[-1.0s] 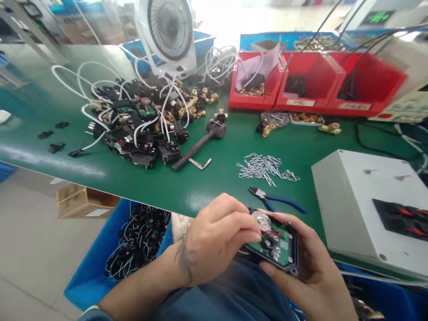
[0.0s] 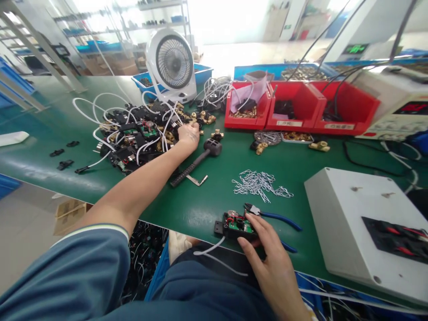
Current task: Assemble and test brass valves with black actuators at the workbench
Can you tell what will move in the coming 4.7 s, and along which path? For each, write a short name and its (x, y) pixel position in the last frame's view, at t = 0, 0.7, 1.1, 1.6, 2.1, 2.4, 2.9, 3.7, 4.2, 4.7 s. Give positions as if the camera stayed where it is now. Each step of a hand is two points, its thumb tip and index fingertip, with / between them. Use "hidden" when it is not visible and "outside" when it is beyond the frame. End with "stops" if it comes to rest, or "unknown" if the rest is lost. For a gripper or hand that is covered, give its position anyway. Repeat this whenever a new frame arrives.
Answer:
black actuator with circuit board: (237, 226) (239, 228) (239, 228) (239, 228) (249, 229) (243, 216) (250, 238) (258, 252) (260, 255) (239, 219)
brass valve with black collar: hidden (213, 166) (257, 255) (258, 271) (276, 271) (270, 267) (275, 272) (282, 288) (282, 290) (252, 269)
right hand: (242, 235)/(244, 215) (251, 251)/(260, 224) (259, 278)/(246, 228) (250, 294)/(258, 249) (272, 289)/(273, 249) (272, 290)/(270, 248) (276, 285)/(268, 247) (281, 287)/(269, 249) (280, 287)/(268, 248) (258, 299)/(245, 250)

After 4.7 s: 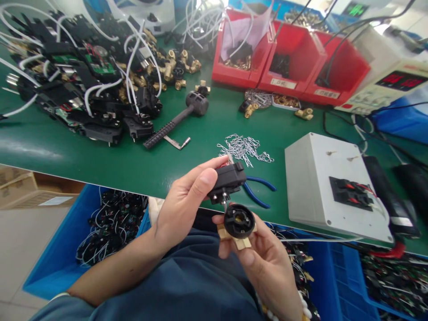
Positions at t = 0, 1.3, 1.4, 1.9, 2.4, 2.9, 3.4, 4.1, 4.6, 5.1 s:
black actuator with circuit board: (226, 180) (236, 186) (237, 186) (238, 173) (216, 170) (222, 174) (222, 172) (224, 171) (227, 175) (228, 174)
brass valve with black collar: (237, 225) (237, 218) (240, 216) (238, 202) (220, 192) (223, 198) (225, 197) (226, 195) (231, 199) (230, 199)
metal retaining clip: hidden hidden hidden hidden hidden (245, 162) (256, 153) (250, 160) (228, 183) (228, 183)
left hand: (212, 168)/(227, 160) (233, 197)/(240, 159) (232, 195)/(241, 159) (239, 212)/(233, 160) (221, 201)/(211, 163) (222, 205)/(219, 166) (225, 204)/(218, 165) (229, 204)/(221, 165) (231, 206)/(224, 166) (230, 205)/(225, 165)
right hand: (243, 250)/(231, 209) (240, 227)/(236, 202) (236, 225)/(238, 200) (251, 202)/(236, 192) (250, 161)/(250, 161) (249, 165)/(246, 163) (253, 155)/(254, 145) (258, 156)/(257, 152) (237, 181)/(233, 181) (243, 181)/(245, 158)

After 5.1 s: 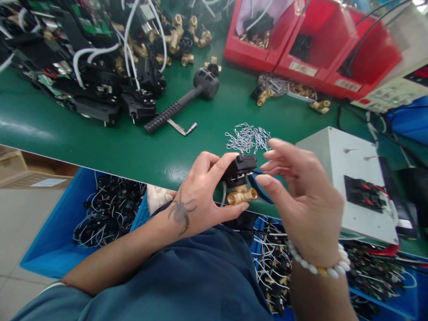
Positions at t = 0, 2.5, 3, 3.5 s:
blue-handled cutting pliers: (260, 183) hidden (277, 187) outside
left hand: (240, 200)/(238, 156) (242, 203)/(243, 155) (243, 205)/(246, 156) (243, 205)/(247, 156)

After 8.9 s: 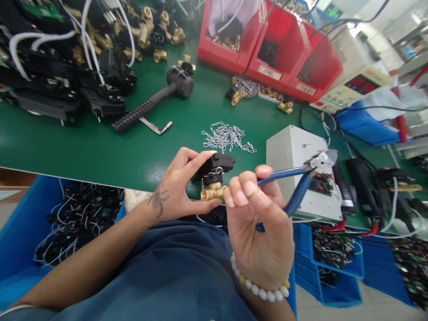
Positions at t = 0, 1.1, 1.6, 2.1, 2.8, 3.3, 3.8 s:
blue-handled cutting pliers: (301, 177) (266, 170) (397, 184) (252, 184) (326, 179) (283, 175) (395, 188)
right hand: (251, 189)/(265, 174) (252, 172)/(257, 162) (307, 181)/(296, 163) (266, 187)/(260, 180) (266, 182)/(261, 164) (280, 181)/(273, 172) (322, 164)/(318, 150)

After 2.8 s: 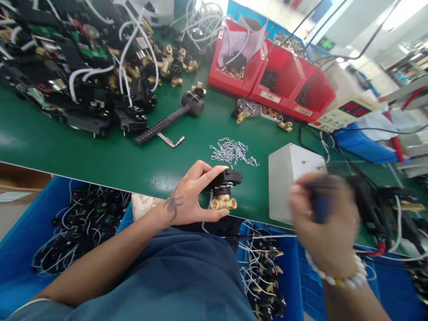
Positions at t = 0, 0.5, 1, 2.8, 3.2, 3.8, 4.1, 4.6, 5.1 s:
black actuator with circuit board: (227, 177) (226, 179) (226, 179) (226, 178) (226, 180) (220, 172) (217, 176) (216, 180) (211, 170)
brass valve with black collar: (223, 201) (223, 201) (224, 201) (223, 201) (224, 203) (221, 194) (218, 198) (217, 200) (210, 191)
metal retaining clip: (226, 185) (226, 187) (226, 187) (226, 186) (226, 188) (220, 179) (221, 183) (216, 179) (211, 176)
blue-handled cutting pliers: (322, 193) (284, 189) (372, 203) (359, 190) (251, 197) (257, 184) (252, 185) (244, 187) (234, 189)
left hand: (226, 209)/(230, 167) (225, 209)/(230, 167) (226, 210)/(228, 168) (226, 210)/(230, 170) (226, 211)/(231, 170) (223, 202)/(221, 162) (221, 203)/(219, 165) (220, 205)/(223, 167) (214, 199)/(212, 159)
right hand: (269, 194)/(265, 178) (282, 194)/(276, 186) (316, 181)/(313, 169) (271, 204)/(259, 204) (266, 203)/(258, 199) (246, 192)/(258, 185) (229, 184)/(227, 181) (227, 189)/(217, 192) (165, 120)/(167, 113)

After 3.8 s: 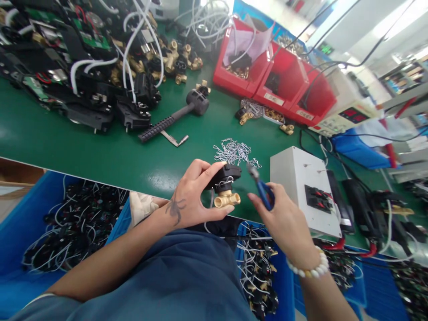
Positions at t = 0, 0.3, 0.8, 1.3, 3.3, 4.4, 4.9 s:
black actuator with circuit board: (226, 174) (223, 178) (222, 181) (217, 171) stops
brass valve with black collar: (226, 196) (224, 201) (222, 202) (216, 193) stops
metal retaining clip: (226, 181) (228, 185) (222, 181) (217, 177) (222, 181) stops
blue-handled cutting pliers: (261, 186) (256, 187) (249, 189) (239, 192) stops
black mallet: (178, 115) (178, 115) (178, 115) (178, 115) (298, 187) (255, 194) (297, 201)
left hand: (228, 204)/(228, 164) (226, 205)/(226, 167) (225, 207)/(230, 169) (219, 200)/(218, 160) stops
right hand: (250, 194)/(261, 188) (235, 186)/(234, 184) (233, 191)/(224, 194) (169, 117)/(172, 110) (297, 198)/(293, 225) (277, 205)/(280, 225) (275, 208)/(283, 228)

